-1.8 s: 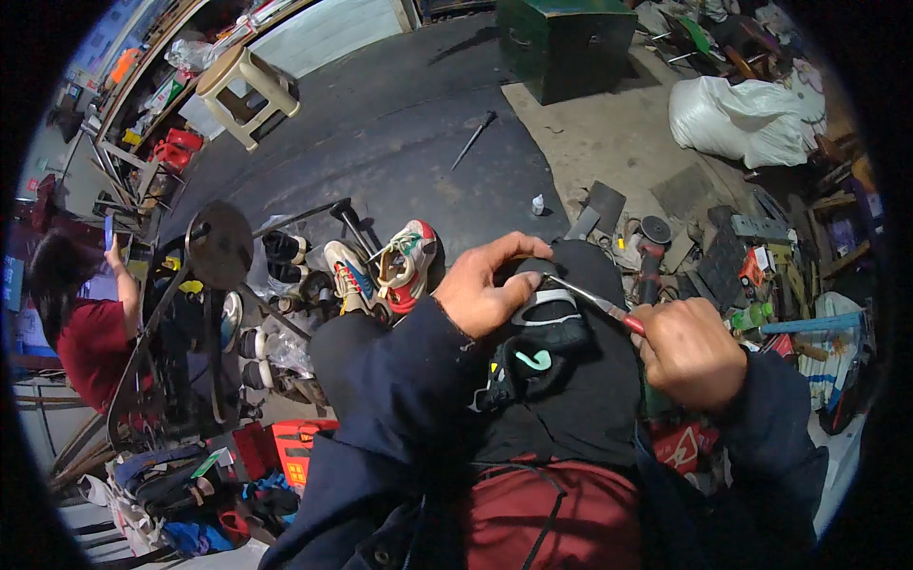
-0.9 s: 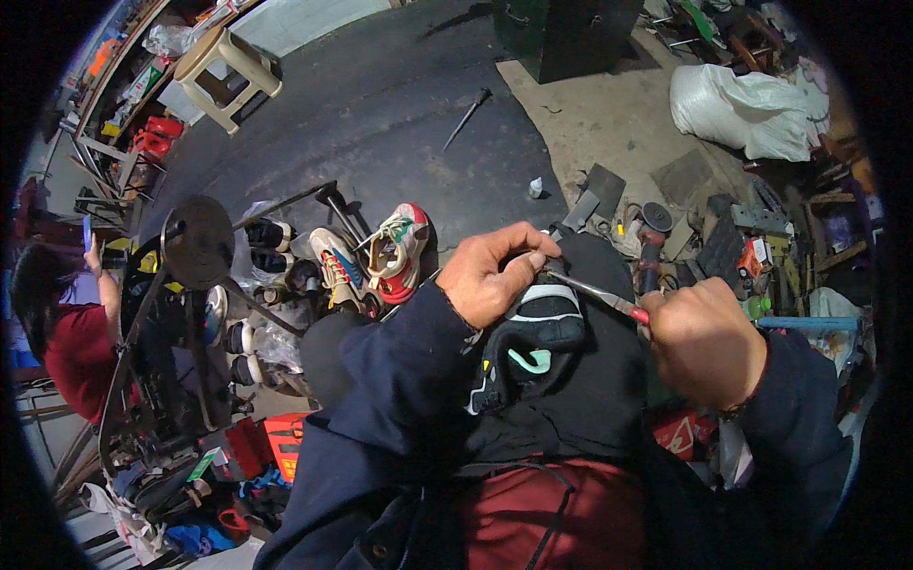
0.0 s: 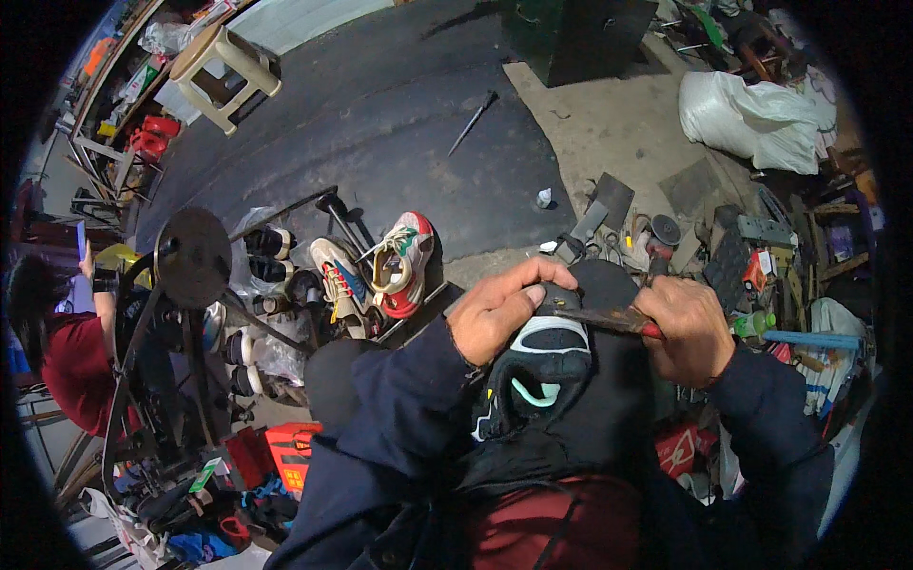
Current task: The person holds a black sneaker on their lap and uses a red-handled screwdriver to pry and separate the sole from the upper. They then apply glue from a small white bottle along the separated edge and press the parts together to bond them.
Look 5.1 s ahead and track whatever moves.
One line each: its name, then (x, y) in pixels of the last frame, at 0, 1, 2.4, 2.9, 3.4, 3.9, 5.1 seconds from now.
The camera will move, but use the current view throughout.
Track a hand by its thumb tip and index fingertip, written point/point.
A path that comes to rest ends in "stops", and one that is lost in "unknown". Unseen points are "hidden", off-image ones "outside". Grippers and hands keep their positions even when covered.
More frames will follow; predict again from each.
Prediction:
red-handled needle-nose pliers: (628, 322) (558, 259) (551, 258) (543, 269) (557, 266) (550, 276) (564, 250)
left hand: (540, 297)/(569, 284) (534, 306)/(555, 276) (527, 302)/(551, 265) (522, 305)/(548, 263) (524, 305)/(554, 265) (531, 304)/(550, 271) (527, 300)/(546, 275)
right hand: (651, 331)/(648, 313) (567, 292)/(577, 279) (565, 288)/(566, 283) (563, 297)/(570, 284) (567, 302)/(569, 291) (566, 305)/(571, 288) (559, 283)/(564, 286)

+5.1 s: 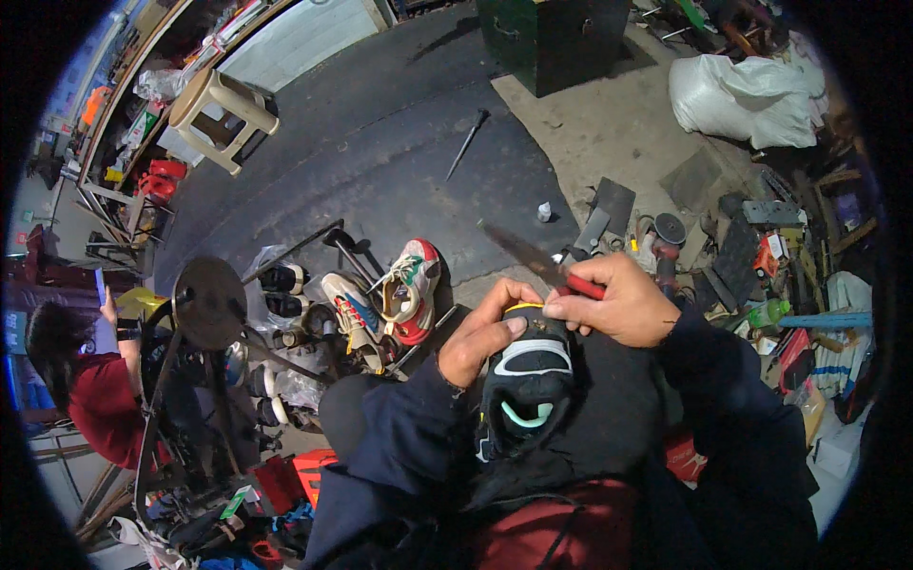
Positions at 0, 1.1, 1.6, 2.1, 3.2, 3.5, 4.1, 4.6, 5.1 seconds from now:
black sneaker with white and yellow trim: (528, 385) (467, 398) (556, 404) (623, 430) (623, 430) (623, 430) (623, 430) (600, 430) (633, 430)
red-handled needle-nose pliers: (553, 272) (586, 329) hidden hidden hidden hidden hidden hidden hidden
flat steel blade: hidden hidden hidden (302, 536) (350, 482) (347, 484) (749, 530) (796, 433) (760, 443)
left hand: (520, 326)/(539, 298) (499, 383)/(445, 310) (586, 410)/(550, 316) (587, 427)/(588, 379) (356, 473)/(357, 478) (337, 480)/(334, 479) (743, 477)/(750, 451) (659, 405)/(670, 394) (617, 499)/(661, 424)
right hand: (550, 305)/(557, 307) (587, 347)/(589, 338) (654, 323)/(649, 309) (669, 281)/(641, 275) (680, 199)/(665, 183) (670, 283)/(644, 238) (730, 422)/(747, 387) (803, 382)/(784, 363) (792, 436)/(746, 440)

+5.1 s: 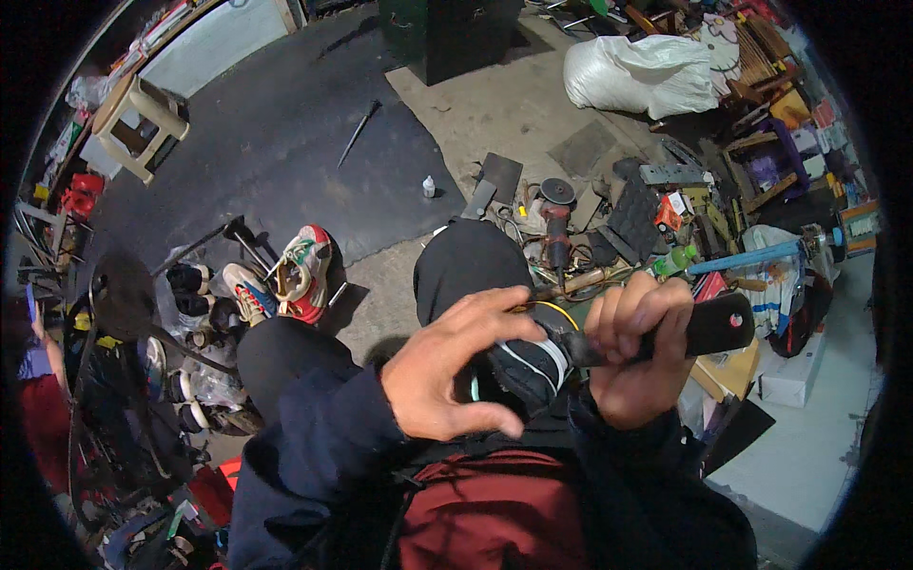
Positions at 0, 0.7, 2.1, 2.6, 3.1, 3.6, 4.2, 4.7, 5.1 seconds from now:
black sneaker with white and yellow trim: (525, 363) (519, 362) (519, 375) (519, 373) (509, 374) (499, 382) (501, 388) (501, 397) (505, 394)
flat steel blade: (663, 335) (644, 337) (566, 289) (611, 283) (632, 272) (627, 269) (639, 300) (615, 274) (617, 276)
left hand: (514, 427)/(538, 334) (473, 369)/(522, 346) (494, 366)/(536, 353) (481, 377)/(532, 358) (473, 385)/(521, 359) (474, 385)/(512, 368) (518, 401)/(534, 371) stops
right hand: (696, 308)/(638, 325) (643, 315)/(598, 337) (532, 278)/(530, 283) (593, 257)/(567, 296) (624, 245)/(595, 298) (601, 238)/(581, 292) (646, 281)/(605, 316) (585, 243)/(575, 301) (589, 252)/(570, 307)

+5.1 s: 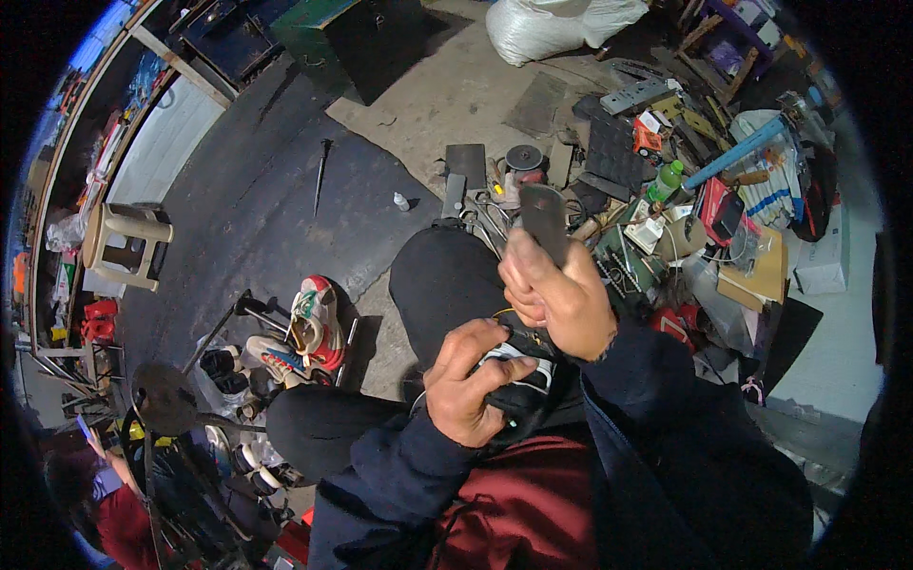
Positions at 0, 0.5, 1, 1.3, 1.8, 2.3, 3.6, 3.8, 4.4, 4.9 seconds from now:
flat steel blade: (544, 249) (534, 247) (560, 261) (589, 257) (606, 337) (569, 285) (537, 253) (547, 268) (559, 259) (575, 268)
right hand: (517, 231)/(527, 289) (505, 219)/(531, 275) (544, 202)/(550, 257) (589, 211)/(575, 264) (606, 340)/(572, 348) (554, 271)/(551, 304) (509, 232)/(535, 285) (514, 240)/(530, 290) (532, 223)/(544, 277) (572, 202)/(565, 247)

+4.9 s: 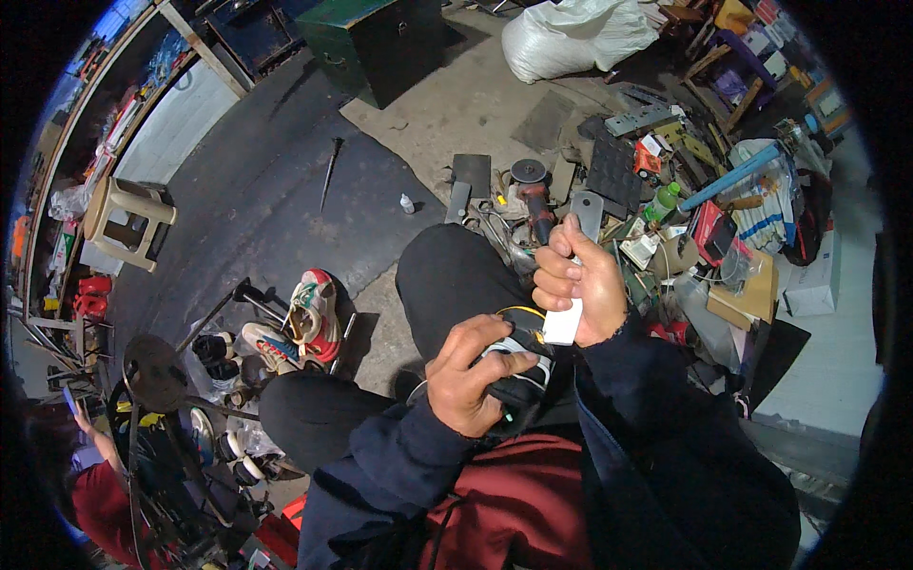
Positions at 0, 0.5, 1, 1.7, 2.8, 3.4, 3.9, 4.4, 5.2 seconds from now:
black sneaker with white and yellow trim: (516, 378) (516, 375) (518, 379) (514, 377) (507, 371) (505, 365) (497, 360) (493, 365) (487, 347)
red-handled needle-nose pliers: hidden hidden hidden hidden hidden hidden (556, 239) (556, 239) (476, 249)
flat steel blade: (575, 268) (572, 283) (577, 300) (570, 346) (539, 318) (583, 258) (605, 333) hidden hidden
left hand: (523, 378)/(527, 357) (519, 375)/(523, 355) (517, 382)/(528, 360) (495, 376)/(531, 353) (490, 364)/(512, 344) (480, 366)/(510, 343) (493, 372)/(493, 352) (495, 383)/(493, 356) (502, 372)/(499, 339)
right hand: (575, 208)/(567, 248) (591, 219)/(581, 249) (596, 230)/(592, 254) (564, 355)/(539, 330) (543, 331)/(539, 308) (557, 281)/(554, 276) (599, 342)/(609, 318) (590, 340)/(593, 314) (500, 293)/(508, 291)

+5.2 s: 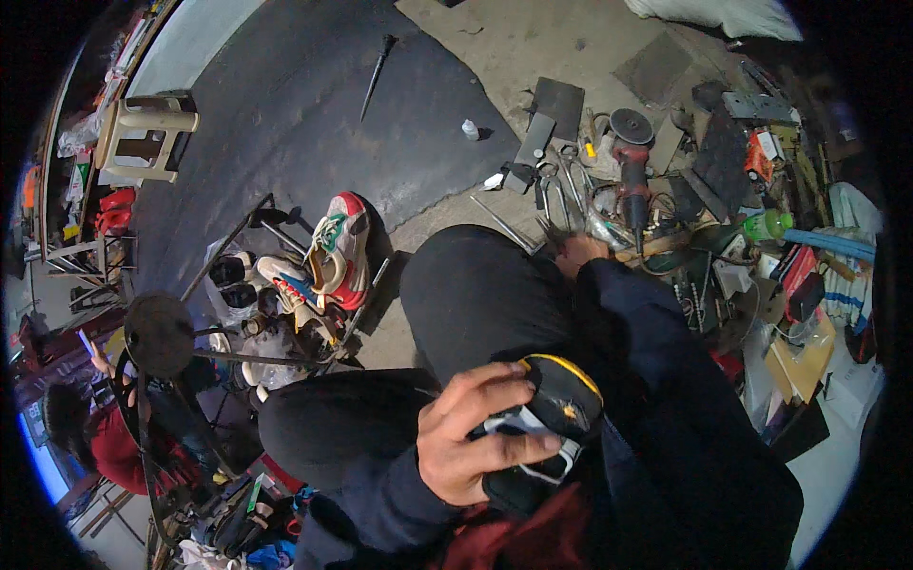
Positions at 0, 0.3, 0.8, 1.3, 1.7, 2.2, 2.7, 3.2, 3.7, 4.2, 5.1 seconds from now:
black sneaker with white and yellow trim: (539, 435) (545, 440) (551, 457) (553, 461) (552, 462) (573, 452) (453, 355) (475, 370) (434, 325) (466, 288) (409, 393)
red-handled needle-nose pliers: (558, 242) (662, 421) outside outside outside outside outside outside outside outside outside
left hand: (546, 468)/(557, 438) (543, 455)/(563, 443) (528, 453)/(568, 450) (524, 454)/(574, 461) (543, 447)/(574, 448) (582, 428)/(601, 414) (451, 354)/(417, 286) (483, 344)/(501, 312) (449, 312)/(428, 253) (450, 277)/(437, 217) (434, 403)/(370, 312)
right hand: (562, 254)/(571, 253) (638, 294)/(619, 285) (651, 522)/(656, 507) (645, 520)/(655, 503) (637, 507)/(652, 492) (653, 515)/(672, 501) (554, 409)/(582, 397) (575, 471)/(589, 467) (538, 408)/(571, 396) (566, 414)/(565, 427) (563, 430)/(566, 425)

